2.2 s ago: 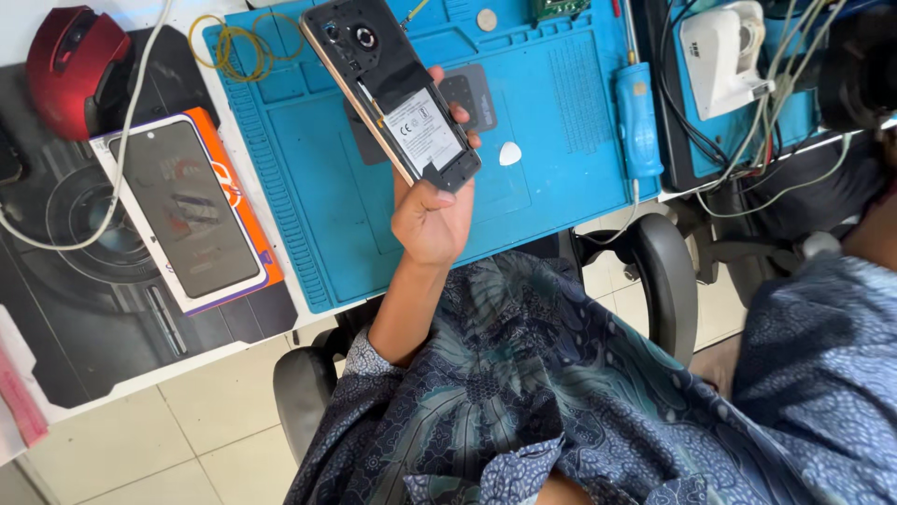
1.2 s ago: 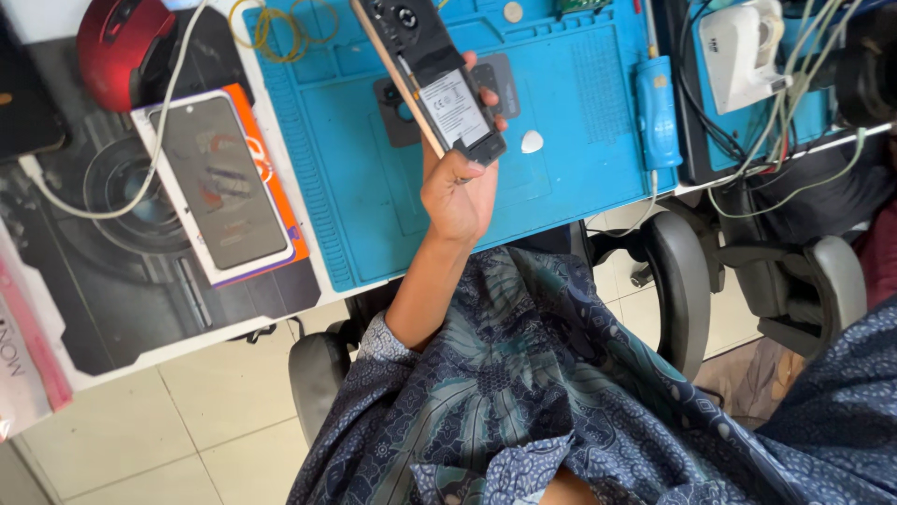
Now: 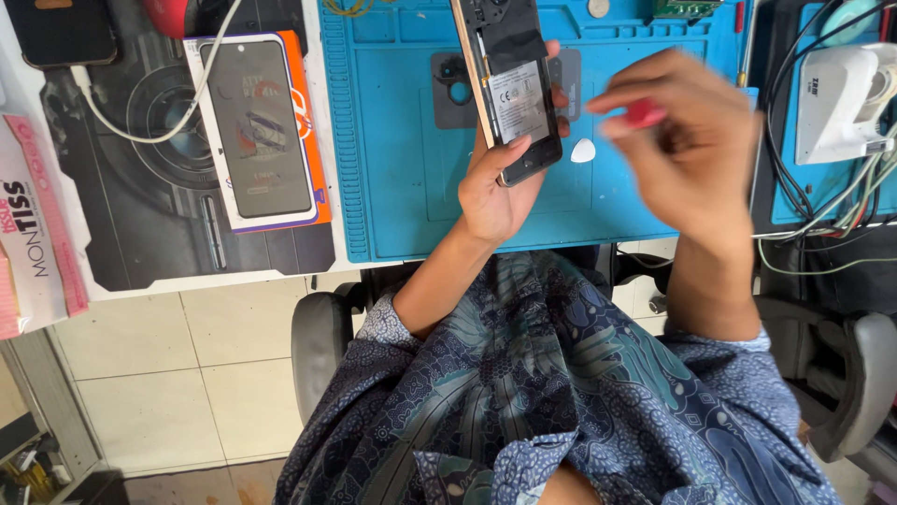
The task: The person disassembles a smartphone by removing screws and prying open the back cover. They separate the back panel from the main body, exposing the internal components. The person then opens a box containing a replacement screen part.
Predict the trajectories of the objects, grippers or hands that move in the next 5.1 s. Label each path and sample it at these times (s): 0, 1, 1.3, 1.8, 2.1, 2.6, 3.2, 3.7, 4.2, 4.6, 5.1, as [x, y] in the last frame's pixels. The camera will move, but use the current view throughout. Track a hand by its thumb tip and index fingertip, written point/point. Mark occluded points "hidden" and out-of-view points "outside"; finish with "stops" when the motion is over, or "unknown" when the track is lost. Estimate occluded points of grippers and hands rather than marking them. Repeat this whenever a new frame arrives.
smartphone with exposed battery: [507, 77] [508, 76] [506, 76] [505, 77] [506, 78] [459, 100] [484, 173] [490, 181] [497, 184] stops
silver precision screwdriver with red cap: [635, 116] [596, 128] [593, 128] [594, 129] [596, 129] [630, 100] [608, 111] [637, 115] [626, 132] [618, 126] [710, 67]
left hand: [520, 143]/[528, 69] [505, 148]/[523, 59] [508, 150]/[520, 59] [507, 152]/[521, 64] [508, 150]/[520, 67] [423, 142]/[475, 91] [526, 210]/[393, 130] [477, 219]/[405, 136] [501, 194]/[449, 140] [524, 128]/[521, 106] [493, 84]/[496, 69]
right hand: [617, 121]/[601, 113] [648, 93]/[604, 130] [647, 87]/[605, 128] [643, 93]/[600, 131] [649, 87]/[605, 128] [646, 100]/[633, 97] [614, 103]/[600, 107] [625, 107]/[633, 102] [600, 127]/[621, 116] [580, 124]/[615, 113] [622, 58]/[681, 39]

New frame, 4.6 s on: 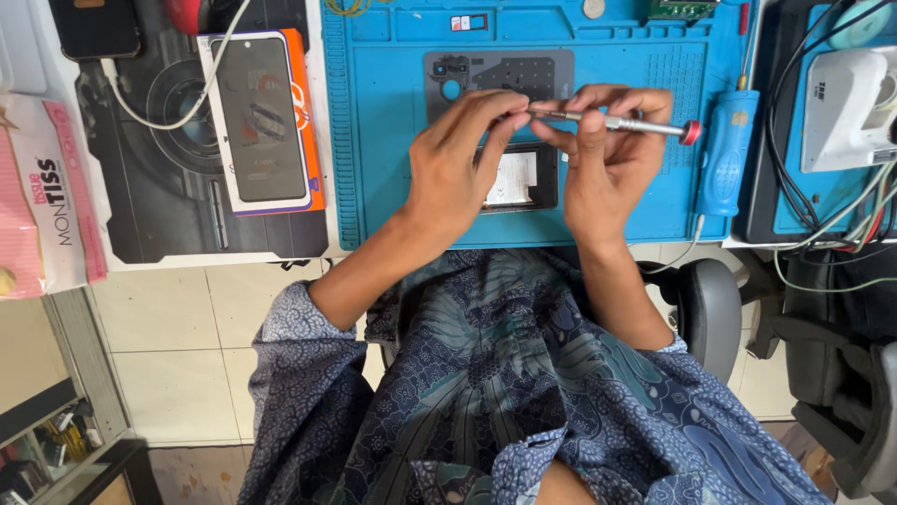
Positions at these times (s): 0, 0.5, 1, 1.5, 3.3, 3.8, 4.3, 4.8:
smartphone with exposed battery: [496, 178] [496, 178] [496, 178] [496, 178] [489, 179] [490, 179] [497, 137] [466, 94]
silver precision screwdriver with red cap: [615, 122] [710, 65] hidden hidden hidden hidden hidden hidden
left hand: [520, 120]/[517, 97] [497, 81]/[499, 65] [508, 68]/[498, 57] [512, 60]/[500, 56] [461, 226]/[431, 109] [463, 225]/[430, 110] [497, 180]/[460, 64] [355, 49]/[480, 9]
right hand: [577, 119]/[613, 109] [623, 55]/[681, 37] [792, 29]/[850, 5] [789, 19]/outside unknown

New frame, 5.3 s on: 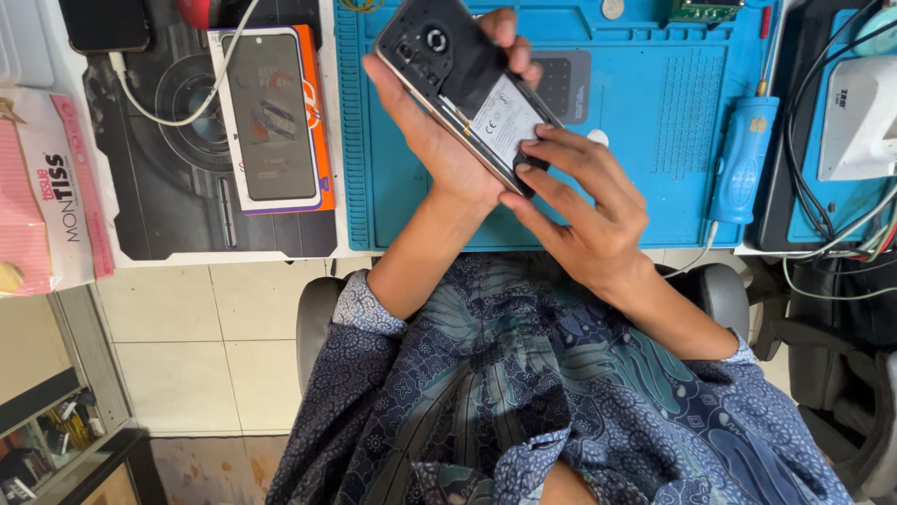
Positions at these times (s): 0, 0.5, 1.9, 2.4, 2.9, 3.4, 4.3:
smartphone with exposed battery: [469, 91] [454, 98] [480, 106] [446, 103] stops
left hand: [362, 65]/[479, 38] [376, 81]/[434, 17] [503, 116]/[454, 34] [370, 112]/[421, 15] [353, 87]/[415, 10] [341, 81]/outside [335, 68]/[460, 36]
right hand: [508, 201]/[526, 170] [515, 193]/[520, 165] [511, 191]/[523, 159] [508, 193]/[509, 162] [505, 189]/[506, 168] [506, 205]/[525, 181] [517, 193]/[531, 167]

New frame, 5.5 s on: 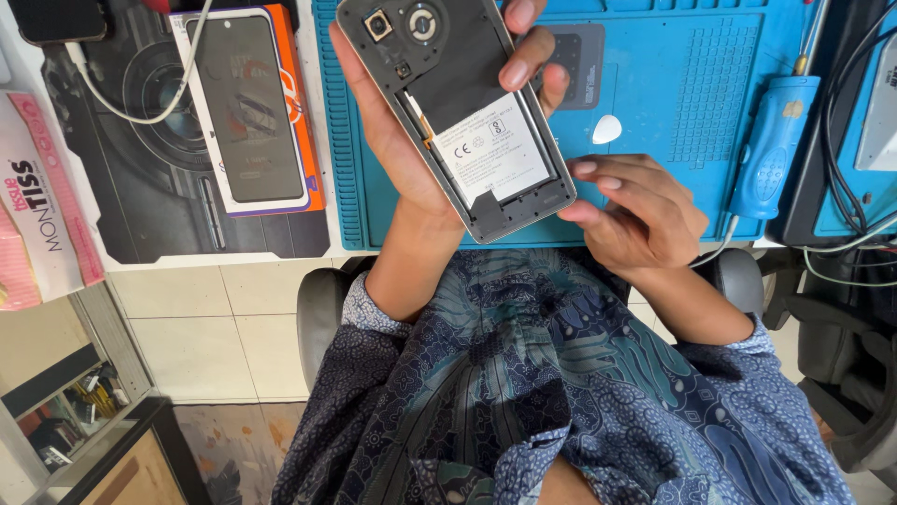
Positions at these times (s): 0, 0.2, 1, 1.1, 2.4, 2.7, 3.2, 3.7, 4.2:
smartphone with exposed battery: [457, 105] [448, 107] [489, 110] [490, 112] [527, 110] [545, 129] [545, 127] [525, 116] [504, 116]
white plastic prying pick: [607, 129] [607, 129] hidden hidden [543, 232] [549, 238] [560, 232] [570, 200] [579, 171]
left hand: [329, 24]/[490, 21] [318, 44]/[488, 15] [420, 46]/[536, 57] [429, 45]/[546, 49] [471, 44]/[588, 48] [497, 55]/[616, 64] [490, 51]/[611, 60] [455, 54]/[568, 60] [419, 80]/[535, 69]
right hand: [562, 210]/[609, 176] [558, 202]/[590, 182] [584, 139]/[588, 112] [587, 139]/[591, 113] [536, 234]/[551, 243] [535, 244]/[545, 253] [541, 235]/[561, 239] [591, 208]/[618, 196] [537, 226]/[554, 172]

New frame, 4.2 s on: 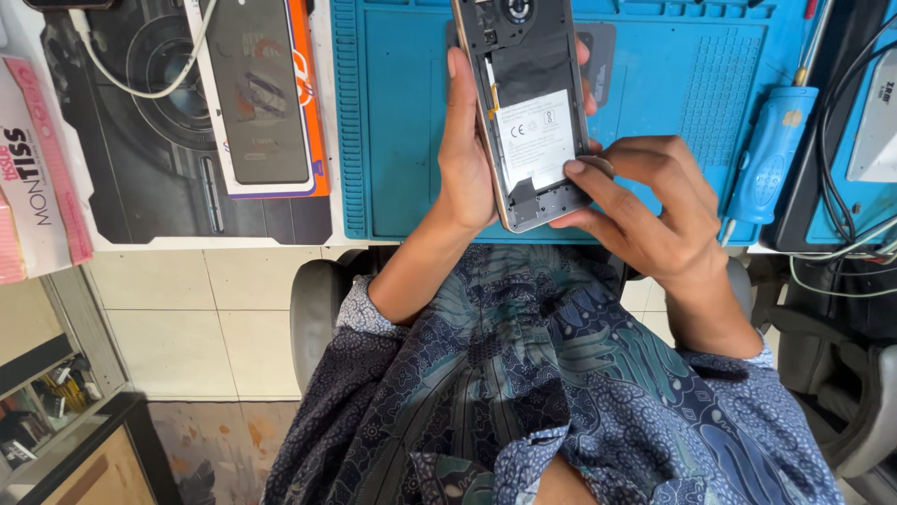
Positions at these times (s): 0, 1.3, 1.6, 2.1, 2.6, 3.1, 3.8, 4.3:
smartphone with exposed battery: [526, 105] [534, 94] [532, 93] [520, 102] [517, 109] [498, 109] [524, 124] [525, 103]
white plastic prying pick: [596, 164] [606, 153] [604, 153] [576, 175] [577, 175] [597, 177] [611, 189] [611, 163]
left hand: [442, 63]/[560, 58] [485, 75]/[537, 27] [542, 125]/[457, 6] [546, 177]/[454, 13] [536, 173]/[449, 27] [525, 185]/[431, 18] [524, 206]/[487, 9] [536, 150]/[464, 28]
right hand: [549, 218]/[572, 164] [582, 199]/[598, 157] [560, 213]/[586, 160] [556, 211]/[564, 178] [567, 201]/[569, 173] [553, 217]/[583, 180] [573, 245]/[591, 187] [596, 186]/[600, 157]

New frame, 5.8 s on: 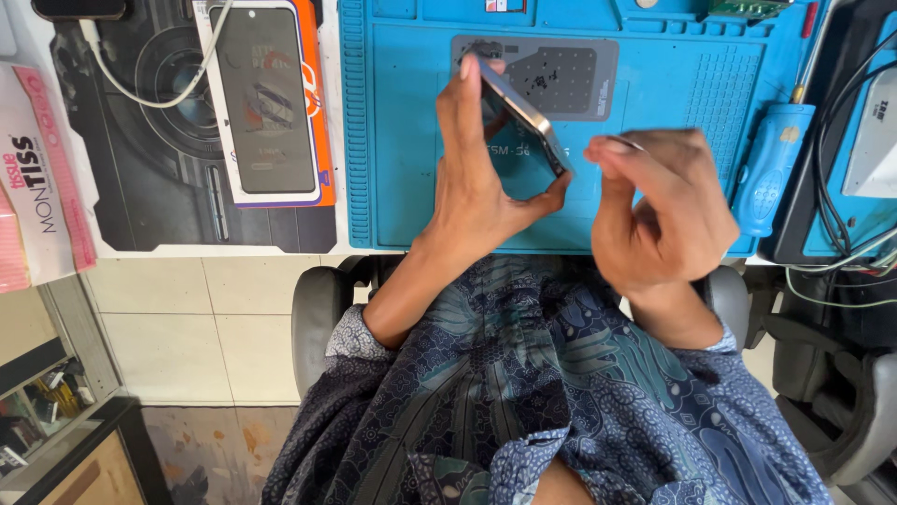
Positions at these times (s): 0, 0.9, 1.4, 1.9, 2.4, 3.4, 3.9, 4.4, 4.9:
smartphone with exposed battery: [516, 123] [548, 154] [545, 155] [553, 150] [568, 149] [584, 161] [594, 160] [593, 173] [557, 215]
white plastic prying pick: [624, 143] [608, 202] [598, 205] [618, 186] [609, 196] [643, 178] [646, 188] [632, 266] hidden
left hand: [568, 175]/[460, 65] [598, 183]/[490, 110] [602, 192]/[498, 145] [610, 183]/[507, 144] [612, 178]/[528, 127] [631, 174]/[561, 127] [625, 175]/[572, 108] [624, 197]/[561, 91] [487, 194]/[661, 137]
right hand: [595, 137]/[613, 139] [592, 202]/[608, 194] [583, 195]/[596, 193] [597, 184]/[615, 180] [636, 189]/[630, 180] [642, 176]/[656, 167] [638, 163]/[647, 161] [609, 247]/[621, 266] [726, 296]/[749, 277]

